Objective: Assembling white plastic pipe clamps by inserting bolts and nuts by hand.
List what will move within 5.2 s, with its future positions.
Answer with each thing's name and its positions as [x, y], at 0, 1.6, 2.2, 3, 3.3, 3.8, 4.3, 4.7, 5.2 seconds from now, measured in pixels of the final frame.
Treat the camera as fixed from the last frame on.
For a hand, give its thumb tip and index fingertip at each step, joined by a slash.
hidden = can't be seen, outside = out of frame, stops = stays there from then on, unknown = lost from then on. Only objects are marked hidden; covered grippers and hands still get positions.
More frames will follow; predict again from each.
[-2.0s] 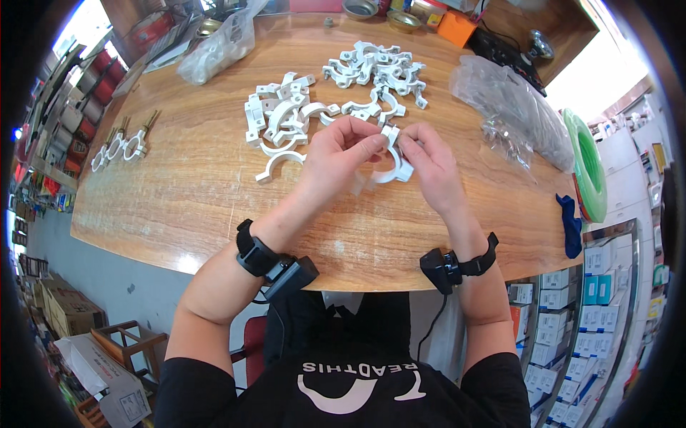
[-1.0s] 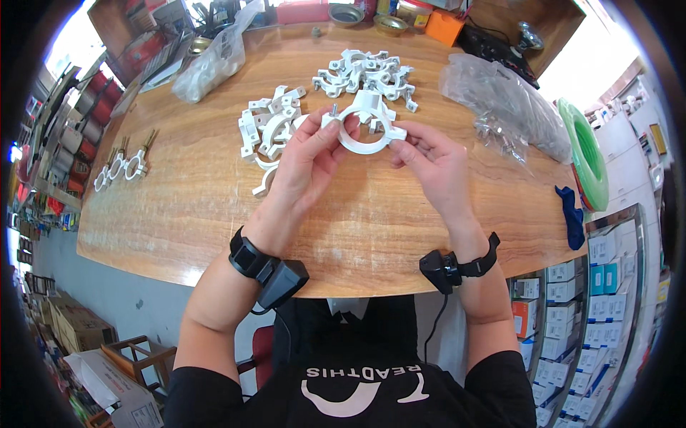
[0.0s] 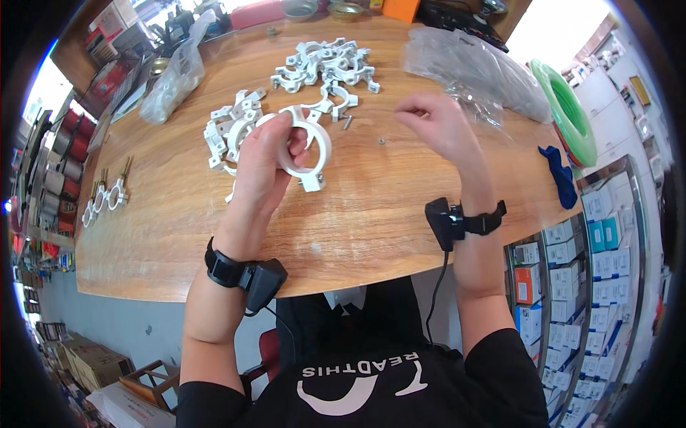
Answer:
white plastic ring pipe clamp: [301, 148] [304, 180] [320, 171] [319, 149] [312, 140] [336, 157] [317, 164] stops
small silver bolt: [347, 123] [341, 114] [336, 141] [327, 128] [326, 129] [326, 130] [320, 130] [326, 138] [321, 136]
left hand: [288, 114]/[309, 116] [281, 136]/[317, 142] [305, 138]/[326, 139] [318, 143]/[320, 119] [320, 144]/[316, 114] [315, 130]/[329, 125] [307, 127]/[319, 132] [313, 132]/[324, 137] [311, 130]/[321, 139]
right hand: [400, 117]/[398, 112] [350, 123]/[349, 115] [336, 149]/[331, 135] [340, 131]/[343, 120] [329, 143]/[331, 127] [336, 126]/[330, 111] [388, 142]/[386, 135] [385, 139]/[382, 132] [383, 143]/[380, 134]

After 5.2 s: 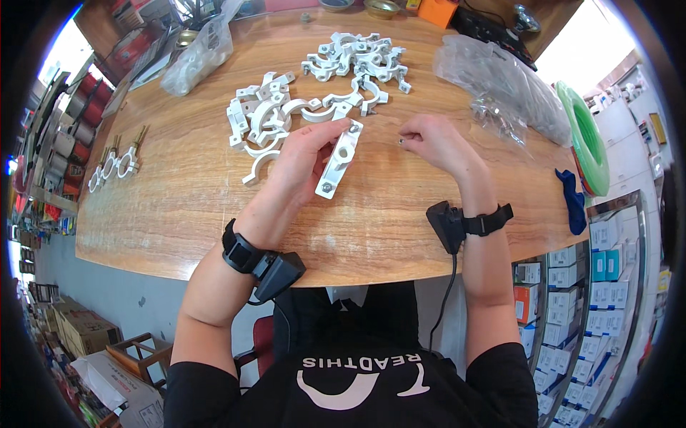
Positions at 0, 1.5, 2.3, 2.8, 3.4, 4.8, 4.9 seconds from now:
white plastic ring pipe clamp: [340, 159] [346, 173] [346, 172] [345, 169] [346, 168] [339, 173] [339, 172]
small silver bolt: [354, 127] [363, 138] [365, 138] [363, 136] [365, 136] hidden hidden
small silver nut: [401, 140] [365, 138] [368, 138] [365, 135] [366, 134] [363, 143] [363, 143]
left hand: [342, 120]/[350, 130] [349, 132]/[358, 142] [349, 132]/[358, 141] [348, 130]/[357, 139] [346, 128]/[359, 138] stops
right hand: [409, 143]/[406, 134] [373, 148]/[373, 137] [374, 147]/[372, 137] [374, 141]/[375, 135] [377, 141]/[369, 125] [370, 149]/[368, 134] [368, 149]/[367, 135]

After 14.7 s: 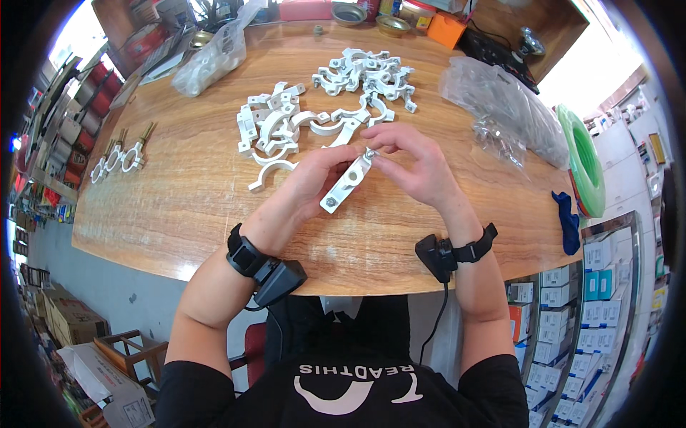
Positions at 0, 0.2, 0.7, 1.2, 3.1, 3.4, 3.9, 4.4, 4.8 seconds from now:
white plastic ring pipe clamp: [347, 182] [348, 180] [349, 182] [348, 180] [345, 173] [342, 181] [336, 183] [338, 186] [350, 198]
small silver nut: [370, 154] [371, 152] [372, 154] [370, 151] [363, 146] [353, 152] [340, 152] [346, 154] hidden
left hand: [355, 147]/[367, 153] [356, 147]/[368, 154] [356, 147]/[369, 154] [354, 145]/[366, 151] [353, 138]/[364, 151] [351, 143]/[362, 152] [346, 130]/[349, 151] [353, 133]/[356, 156] [362, 138]/[372, 160]
right hand: [377, 161]/[375, 150] [377, 162]/[378, 151] [378, 162]/[377, 150] [373, 159]/[373, 147] [467, 116]/[472, 109] [492, 141]/[500, 139] [512, 145]/[509, 145] [502, 143]/[510, 151] [521, 153]/[526, 151]

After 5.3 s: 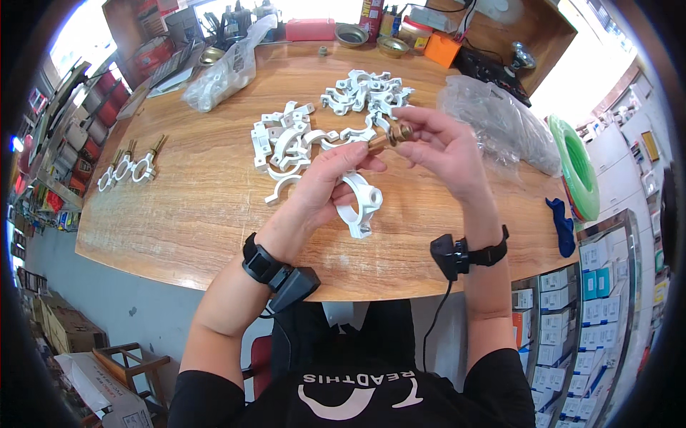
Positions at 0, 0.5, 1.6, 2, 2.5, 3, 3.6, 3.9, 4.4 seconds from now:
white plastic ring pipe clamp: [356, 203] [360, 198] [351, 186] [352, 187] [353, 187] [350, 185] [351, 184] stops
brass expansion anchor bolt: [390, 136] [384, 136] [374, 138] [370, 139] [370, 139] [368, 138] stops
left hand: [360, 142]/[377, 153] [368, 149]/[372, 137] [344, 133]/[355, 131] [346, 135]/[357, 136] [349, 134]/[357, 138] [339, 135]/[346, 140] [337, 131]/[348, 138] [340, 134]/[347, 142] [335, 133]/[343, 140]
right hand: [401, 141]/[396, 121] [396, 147]/[395, 137] [392, 149]/[391, 135] [388, 150]/[385, 146] [395, 145]/[394, 147] [383, 152]/[389, 139] [381, 154]/[387, 144] [376, 161]/[383, 151] [380, 159]/[381, 145]

